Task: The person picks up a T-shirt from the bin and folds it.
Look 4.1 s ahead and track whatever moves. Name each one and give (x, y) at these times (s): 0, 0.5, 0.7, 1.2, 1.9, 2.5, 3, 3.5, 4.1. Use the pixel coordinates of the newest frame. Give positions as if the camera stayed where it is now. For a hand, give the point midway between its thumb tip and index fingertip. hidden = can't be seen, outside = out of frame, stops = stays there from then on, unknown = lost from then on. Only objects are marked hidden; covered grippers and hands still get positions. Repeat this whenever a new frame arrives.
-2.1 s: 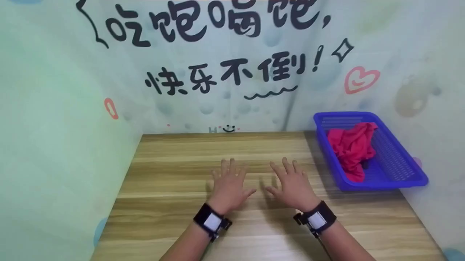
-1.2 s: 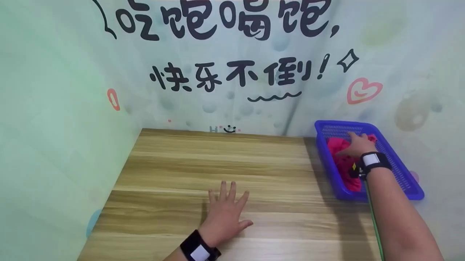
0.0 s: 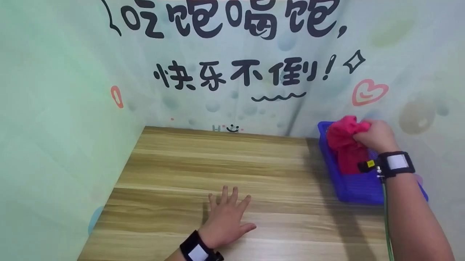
red T-shirt: (349, 141) (308, 151) (269, 182) (266, 192) (287, 194) (292, 203) (293, 197) (296, 198) (298, 200)
left hand: (253, 205) (247, 192) (249, 191) (241, 205) (236, 203) (241, 191) (236, 194) (251, 214) (249, 205)
right hand: (356, 131) (312, 138) (276, 170) (272, 187) (314, 184) (281, 228) (292, 232) (281, 232) (288, 240)

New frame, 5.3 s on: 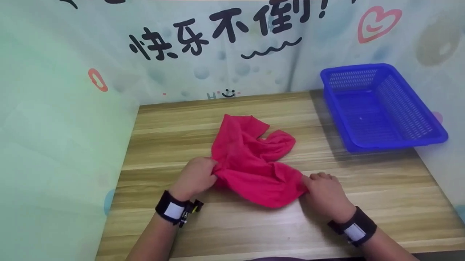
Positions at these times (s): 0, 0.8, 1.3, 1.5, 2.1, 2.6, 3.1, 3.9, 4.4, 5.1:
red T-shirt: (254, 163) (236, 164) (243, 166) (248, 166) (255, 171) (262, 169) (261, 167) (264, 172) (278, 192) (248, 154)
left hand: (214, 170) (261, 199) (237, 199) (227, 192) (213, 183) (210, 171) (198, 162) (199, 171) (181, 189) (185, 121)
right hand: (304, 182) (276, 168) (290, 163) (303, 166) (315, 173) (337, 166) (334, 172) (338, 167) (380, 182) (316, 119)

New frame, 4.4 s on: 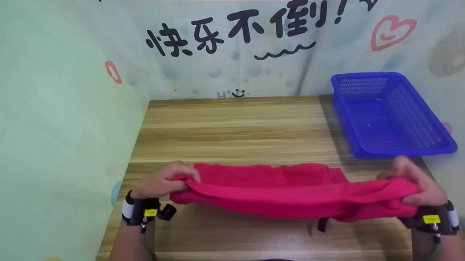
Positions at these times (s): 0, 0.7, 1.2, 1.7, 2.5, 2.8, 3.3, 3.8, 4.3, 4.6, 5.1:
red T-shirt: (287, 191) (257, 154) (255, 151) (256, 154) (256, 155) (257, 156) (260, 162) (260, 162) (262, 160) stops
left hand: (192, 182) (196, 117) (213, 168) (208, 176) (208, 179) (208, 179) (210, 187) (216, 178) (212, 176) (213, 180) (202, 197)
right hand: (391, 186) (326, 122) (296, 186) (312, 190) (328, 184) (331, 209) (342, 212) (303, 170) (316, 170) (317, 171) (335, 222)

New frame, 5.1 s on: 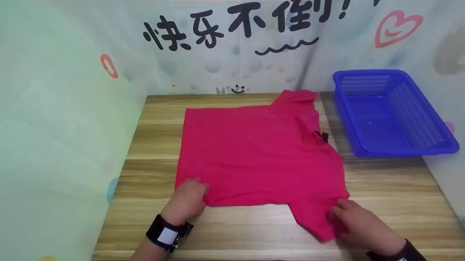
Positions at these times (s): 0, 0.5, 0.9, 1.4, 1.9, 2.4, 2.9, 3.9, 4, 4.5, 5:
red T-shirt: (263, 157) (265, 156) (267, 163) (267, 160) (265, 156) (262, 155) (262, 156) (268, 177) stops
left hand: (201, 196) (202, 184) (207, 189) (203, 185) (194, 171) (187, 166) (186, 159) (203, 160) (201, 147) (200, 138) (196, 140)
right hand: (335, 222) (338, 200) (338, 216) (343, 170) (331, 134) (320, 124) (302, 166) (312, 163) (314, 140) (313, 123) (317, 135)

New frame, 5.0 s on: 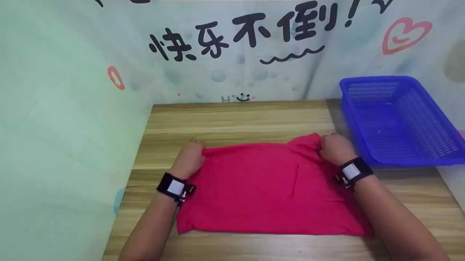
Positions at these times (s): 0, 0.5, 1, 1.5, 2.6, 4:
red T-shirt: (272, 188) (274, 190) (273, 200) (272, 200) (273, 200) (274, 176)
left hand: (202, 150) (200, 158) (190, 185) (187, 191) (191, 192) (222, 181)
right hand: (324, 144) (322, 142) (338, 174) (332, 207) (311, 223) (281, 198)

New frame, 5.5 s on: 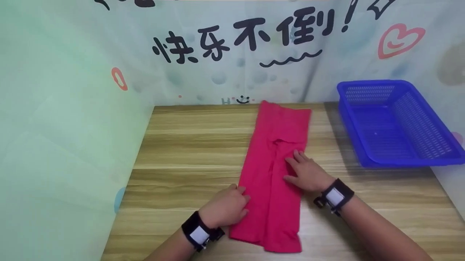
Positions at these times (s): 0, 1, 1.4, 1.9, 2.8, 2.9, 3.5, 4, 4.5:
red T-shirt: (275, 175) (276, 171) (276, 171) (277, 171) (277, 175) (277, 174) (276, 167) (275, 164) (274, 164)
left hand: (245, 202) (258, 232) (256, 226) (258, 217) (255, 206) (254, 194) (255, 172) (253, 167) (259, 188)
right hand: (285, 163) (295, 232) (298, 222) (298, 221) (312, 207) (316, 195) (301, 172) (292, 169) (285, 187)

